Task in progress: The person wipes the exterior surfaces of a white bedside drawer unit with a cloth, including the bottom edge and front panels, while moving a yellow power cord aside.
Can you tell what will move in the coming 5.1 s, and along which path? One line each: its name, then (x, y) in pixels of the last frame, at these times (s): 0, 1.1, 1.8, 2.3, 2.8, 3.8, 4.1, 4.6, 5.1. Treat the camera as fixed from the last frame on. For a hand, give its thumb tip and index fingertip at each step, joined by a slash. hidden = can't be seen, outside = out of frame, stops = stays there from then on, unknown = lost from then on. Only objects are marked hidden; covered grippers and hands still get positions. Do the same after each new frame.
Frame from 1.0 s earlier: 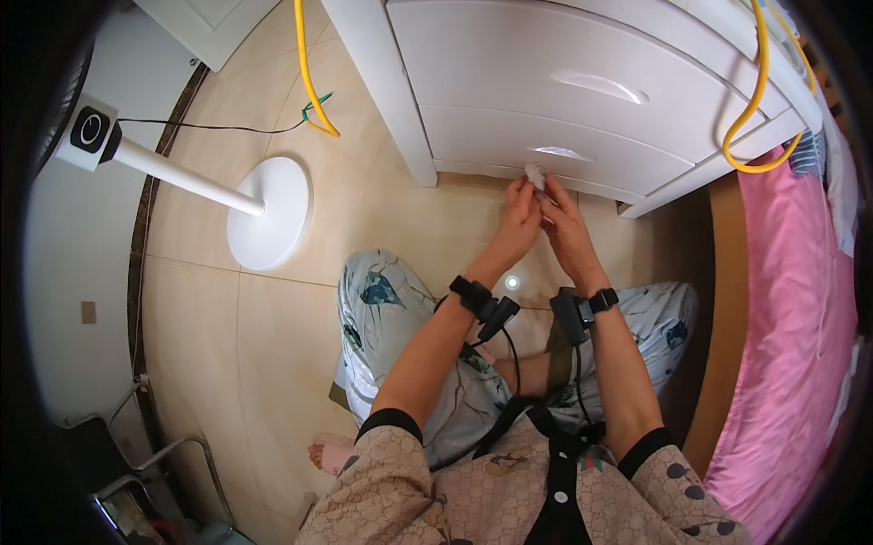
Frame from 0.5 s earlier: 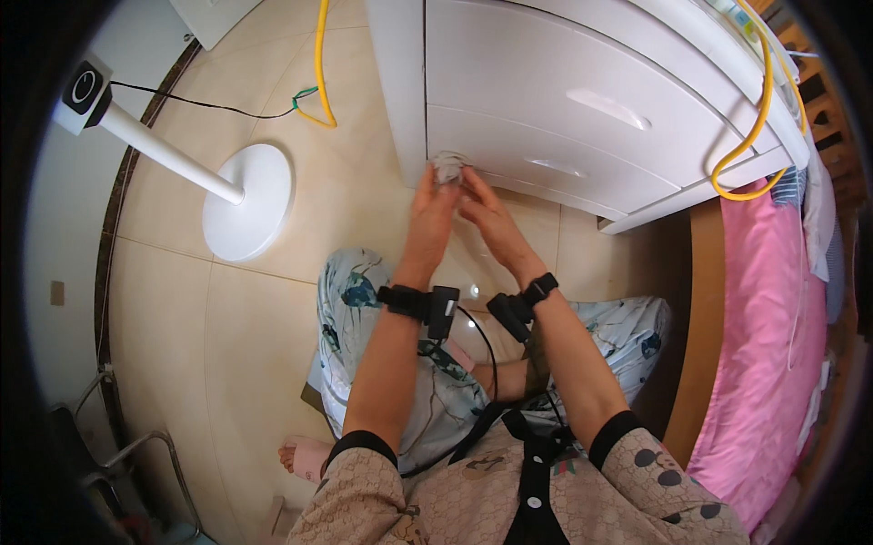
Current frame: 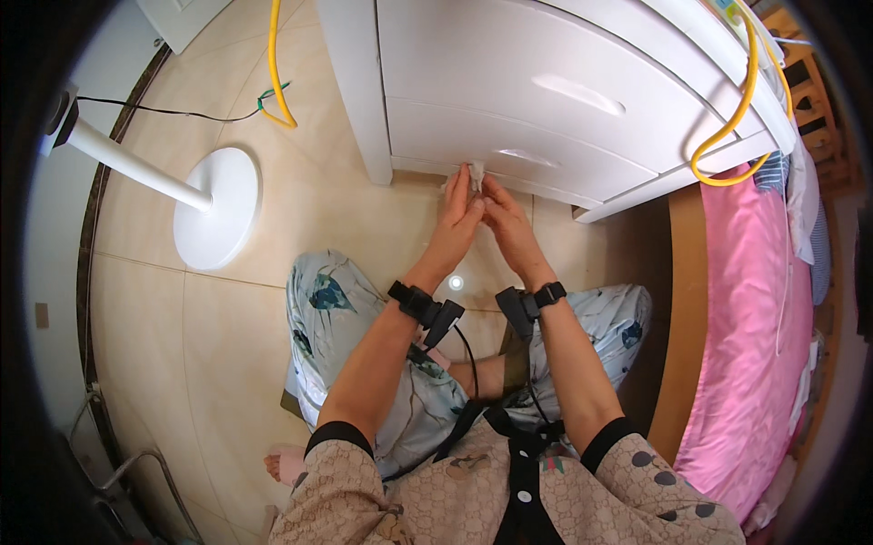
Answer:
small white wiping cloth: (475, 177) (476, 181) (551, 195) (428, 207) (408, 183) (386, 181) (366, 183) (389, 170) (377, 181)
left hand: (477, 202)/(465, 168) (364, 175)/(357, 156) (369, 176)/(356, 153) (423, 198)/(423, 190) (399, 178)/(394, 175) (377, 173)/(374, 177) (365, 178)/(365, 180) (390, 165)/(391, 164) (372, 171)/(372, 173)
right hand: (486, 201)/(479, 179) (496, 195)/(486, 176) (561, 206)/(557, 191) (447, 227)/(436, 207) (468, 238)/(456, 226) (474, 245)/(460, 234) (494, 245)/(480, 234) (497, 251)/(483, 239) unknown

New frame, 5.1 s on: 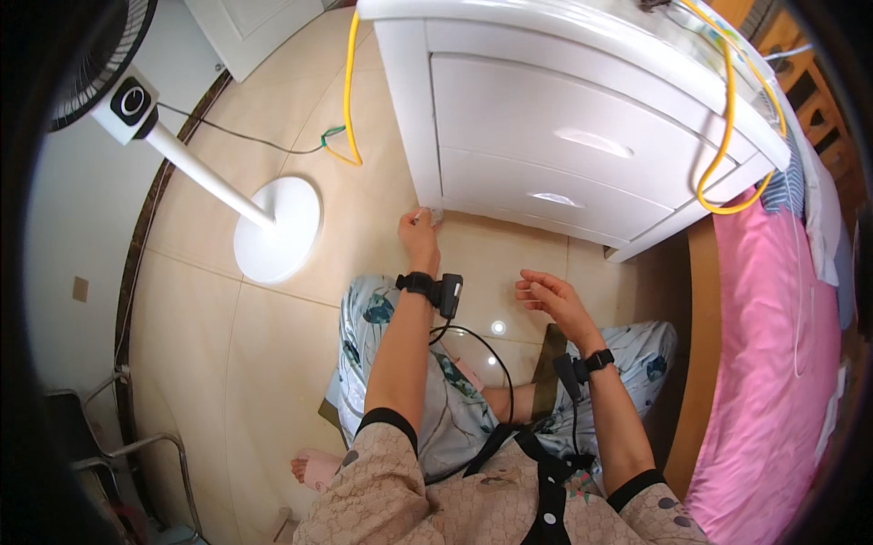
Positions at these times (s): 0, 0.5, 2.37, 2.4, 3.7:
small white wiping cloth: (431, 217) (482, 105) (603, 220) (581, 222) (557, 216)
left hand: (427, 208)/(427, 209) (473, 102)/(462, 101) (597, 214)/(603, 208) (577, 218)/(582, 212) (542, 214)/(537, 190)

